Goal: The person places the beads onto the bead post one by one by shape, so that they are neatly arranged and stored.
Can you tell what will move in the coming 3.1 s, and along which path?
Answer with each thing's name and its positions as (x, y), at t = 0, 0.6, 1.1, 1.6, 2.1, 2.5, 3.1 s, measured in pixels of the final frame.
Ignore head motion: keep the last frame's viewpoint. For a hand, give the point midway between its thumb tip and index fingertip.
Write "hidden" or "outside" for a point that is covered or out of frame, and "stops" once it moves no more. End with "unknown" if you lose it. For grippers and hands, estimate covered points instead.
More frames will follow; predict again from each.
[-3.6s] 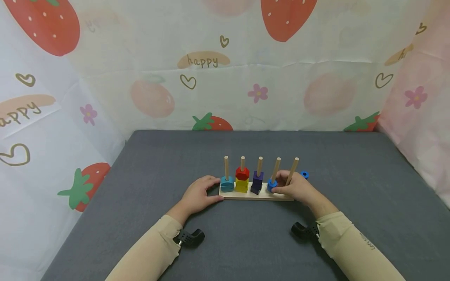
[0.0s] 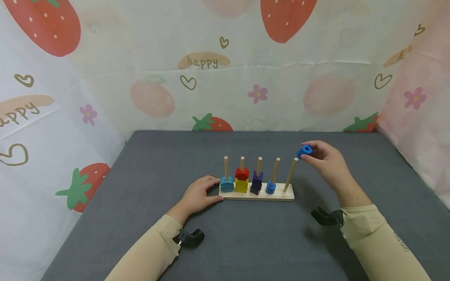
blue round bead: (305, 152) (287, 155) (286, 153) (281, 155) (278, 162) (277, 165) (274, 179)
right hand: (292, 150) (277, 153) (275, 152) (271, 154) (269, 160) (268, 167) (267, 178)

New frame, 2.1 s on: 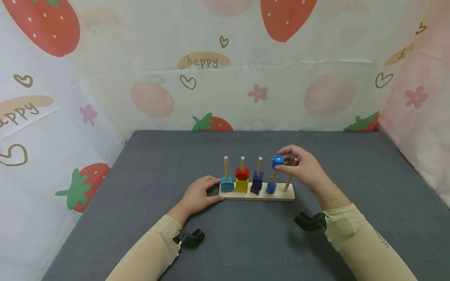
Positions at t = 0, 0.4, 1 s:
blue round bead: (278, 162) (277, 165) (274, 179)
right hand: (270, 160) (268, 167) (267, 178)

